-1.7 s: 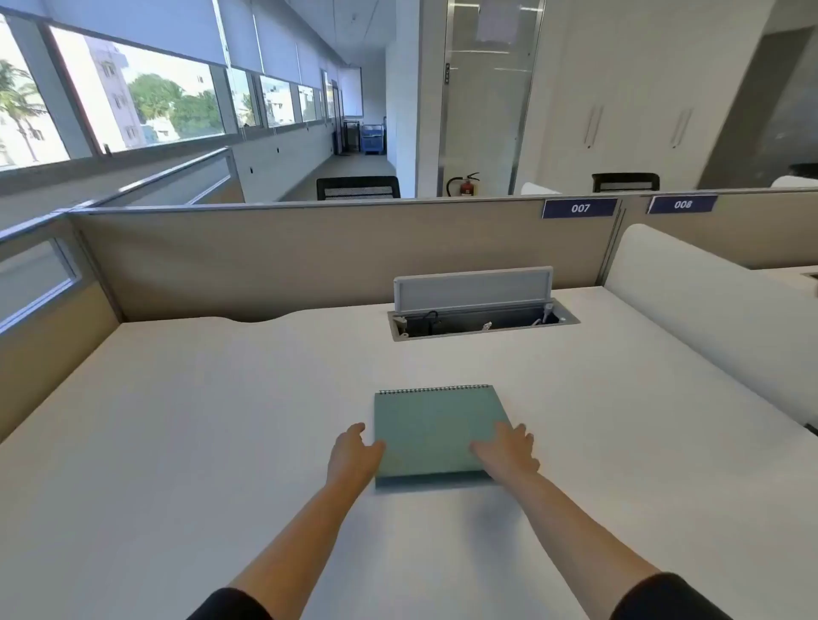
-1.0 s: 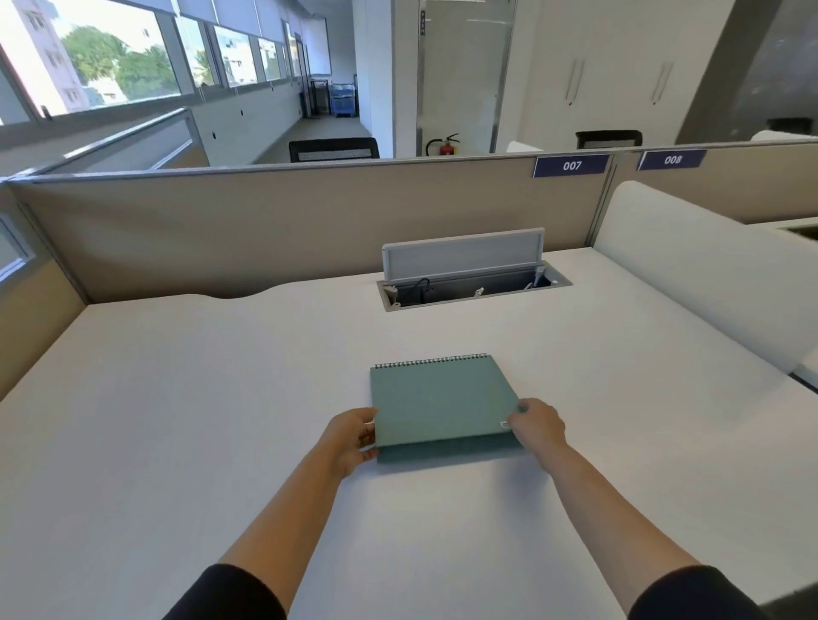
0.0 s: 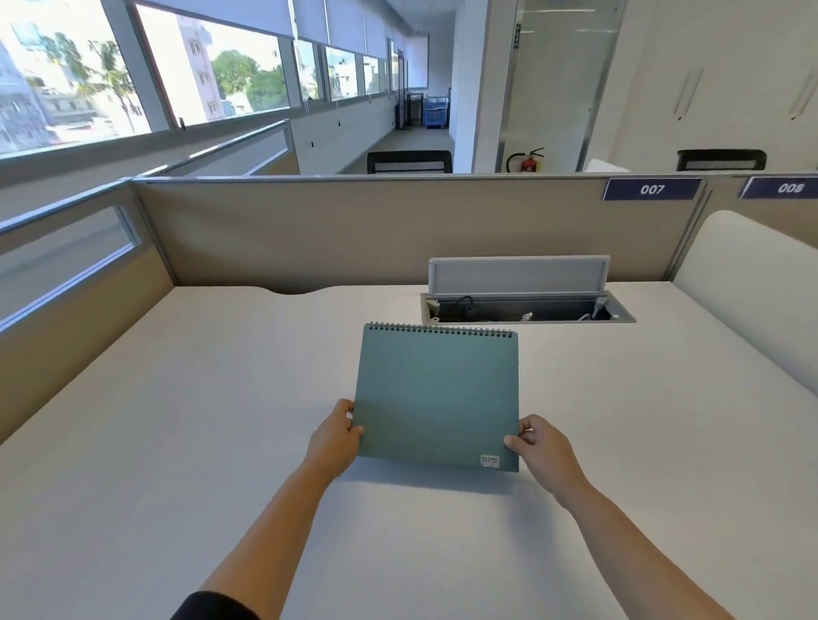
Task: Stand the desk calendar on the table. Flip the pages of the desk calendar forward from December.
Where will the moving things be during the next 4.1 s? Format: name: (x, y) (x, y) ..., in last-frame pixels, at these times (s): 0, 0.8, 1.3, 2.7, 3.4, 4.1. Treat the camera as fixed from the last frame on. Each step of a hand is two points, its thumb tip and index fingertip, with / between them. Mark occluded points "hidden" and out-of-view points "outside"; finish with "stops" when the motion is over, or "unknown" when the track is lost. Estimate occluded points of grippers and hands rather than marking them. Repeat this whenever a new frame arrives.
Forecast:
green spiral-bound desk calendar: (438, 396) (423, 425) (394, 404) (408, 379) (403, 388) (404, 387)
left hand: (354, 427)/(357, 413) (389, 444)/(330, 399) (417, 387)/(393, 355) (342, 389)/(351, 402) (325, 413)/(321, 412) (319, 430)/(329, 419)
right hand: (508, 440)/(516, 441) (484, 492)/(482, 477) (410, 498)/(407, 478) (478, 355)/(464, 385) (489, 409)/(486, 402) (478, 419)/(485, 421)

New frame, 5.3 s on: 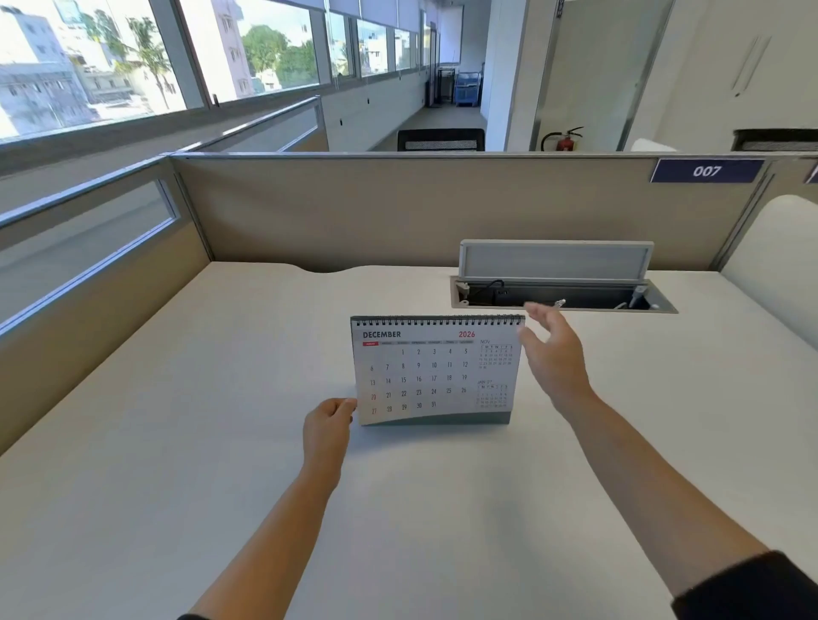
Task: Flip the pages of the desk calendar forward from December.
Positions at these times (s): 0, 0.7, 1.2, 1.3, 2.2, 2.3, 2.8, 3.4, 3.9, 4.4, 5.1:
left hand: (350, 401)/(360, 407) (352, 374)/(386, 369) (351, 381)/(391, 380) (357, 388)/(391, 382) (367, 390)/(396, 384) (358, 379)/(395, 382) (353, 384)/(384, 386) (355, 382)/(386, 377) (361, 379)/(395, 376) (345, 364)/(391, 373) (349, 381)/(381, 380)
right hand: (521, 325)/(524, 305) (413, 441)/(406, 398) (380, 434)/(390, 391) (368, 430)/(382, 391) (378, 419)/(377, 399) (399, 435)/(391, 404) (502, 275)/(541, 225) (483, 309)/(507, 279) (370, 447)/(373, 399) (467, 416)/(444, 382) (496, 282)/(530, 261)

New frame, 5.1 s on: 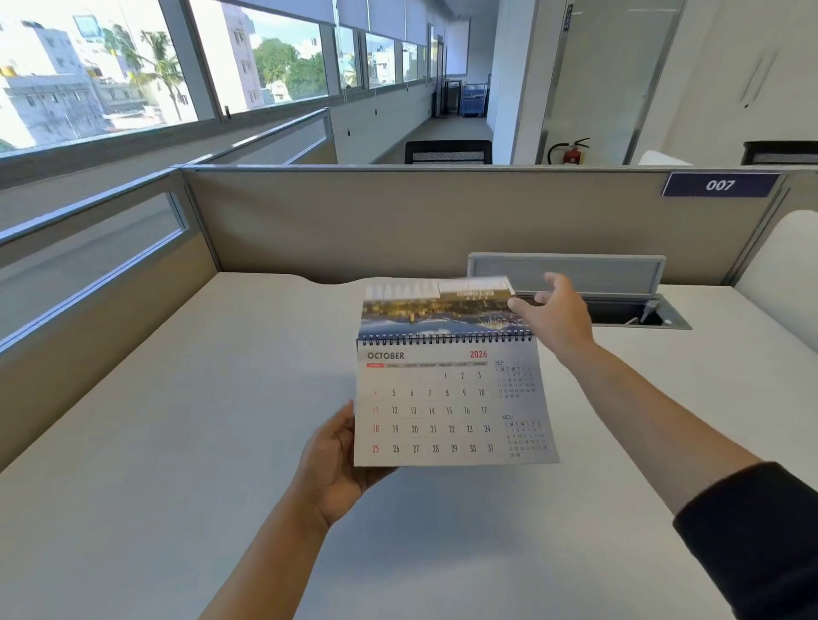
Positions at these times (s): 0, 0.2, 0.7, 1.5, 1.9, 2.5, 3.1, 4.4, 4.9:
left hand: (356, 402)/(390, 400) (364, 408)/(386, 401) (441, 468)/(416, 388) (446, 438)/(452, 427) (397, 402)/(353, 355) (402, 439)/(372, 386) (400, 431)/(365, 390) (371, 423)/(379, 435) (383, 406)/(374, 428)
right hand: (508, 300)/(542, 278) (537, 343)/(553, 336) (533, 436)/(526, 429) (548, 424)/(538, 421) (550, 431)/(553, 426) (532, 448)/(554, 402) (529, 435)/(537, 417) (555, 381)/(552, 371) (536, 449)/(552, 377)

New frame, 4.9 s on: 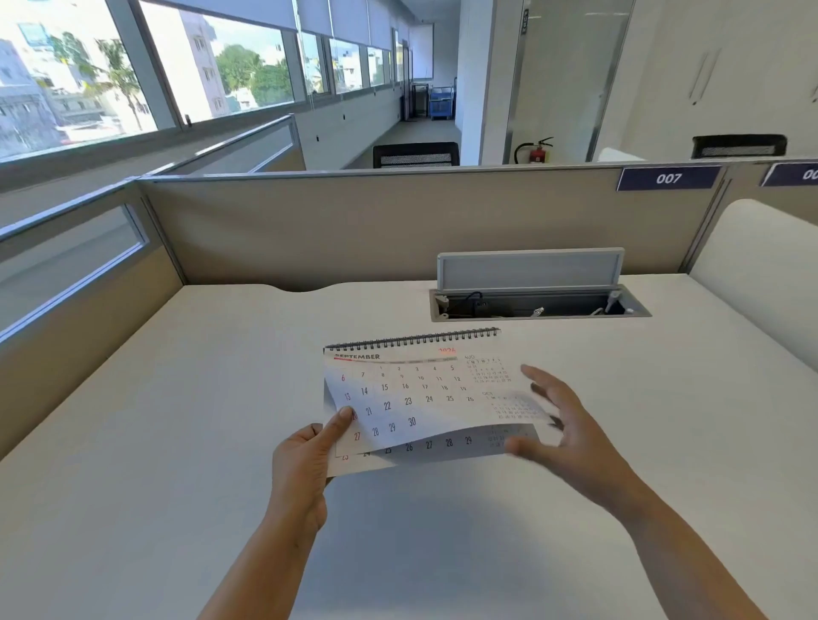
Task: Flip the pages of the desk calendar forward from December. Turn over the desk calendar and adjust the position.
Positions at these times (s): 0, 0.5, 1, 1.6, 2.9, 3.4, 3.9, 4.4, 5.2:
green spiral-bound desk calendar: (424, 399) (420, 399) (421, 396) (424, 393) (422, 395) (415, 391) (416, 390) (416, 390) (385, 403)
left hand: (351, 411)/(343, 433) (317, 406)/(342, 440) (350, 437)/(355, 447) (352, 412)/(343, 430) (346, 425)/(357, 411) (331, 355)/(355, 351) (288, 312)/(326, 312) (323, 395)/(326, 384) (398, 391)/(398, 357)
right hand: (499, 441)/(514, 370) (503, 285)/(510, 294) (476, 291)/(511, 262) (516, 363)/(517, 359) (491, 315)/(514, 305) (538, 413)/(538, 403) (535, 422)/(534, 413) (506, 387)/(507, 376) (401, 481)/(389, 448)

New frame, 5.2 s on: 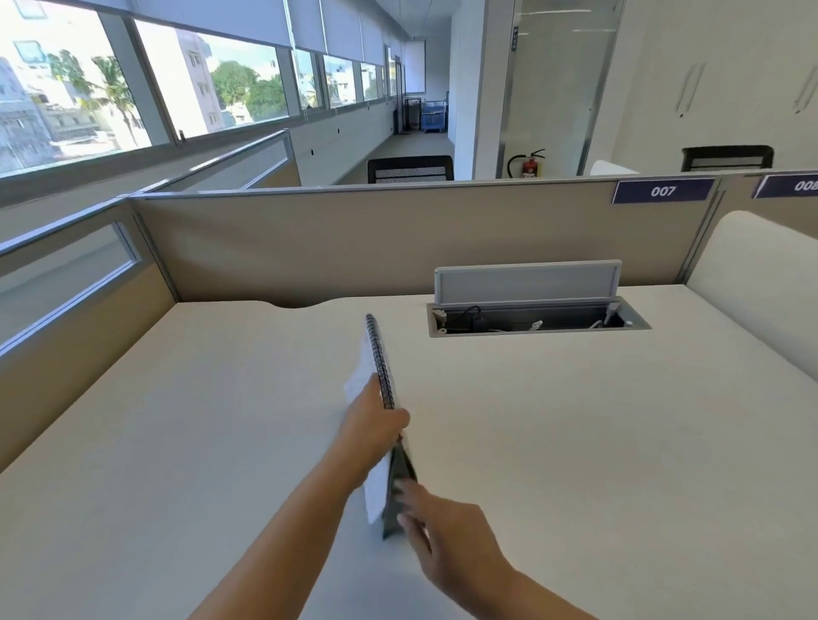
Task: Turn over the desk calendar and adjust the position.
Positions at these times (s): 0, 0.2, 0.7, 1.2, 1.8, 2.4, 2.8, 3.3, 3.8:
green spiral-bound desk calendar: (385, 428) (391, 418) (392, 413) (388, 411) (391, 401) (360, 303) stops
left hand: (398, 416)/(397, 380) (363, 400)/(376, 370) (323, 369)/(361, 356) (327, 462)/(317, 440) (322, 435)/(327, 432) (303, 327)/(305, 325) (301, 328)/(304, 326) (309, 330)/(307, 330) (299, 352)/(298, 348)
right hand: (402, 513)/(389, 477) (383, 549)/(366, 532) (449, 461)/(442, 456) (491, 450)/(489, 434) (462, 410)/(461, 415) (416, 313)/(416, 318) (401, 310)/(404, 316) (399, 316)/(406, 323) (410, 327)/(410, 328)

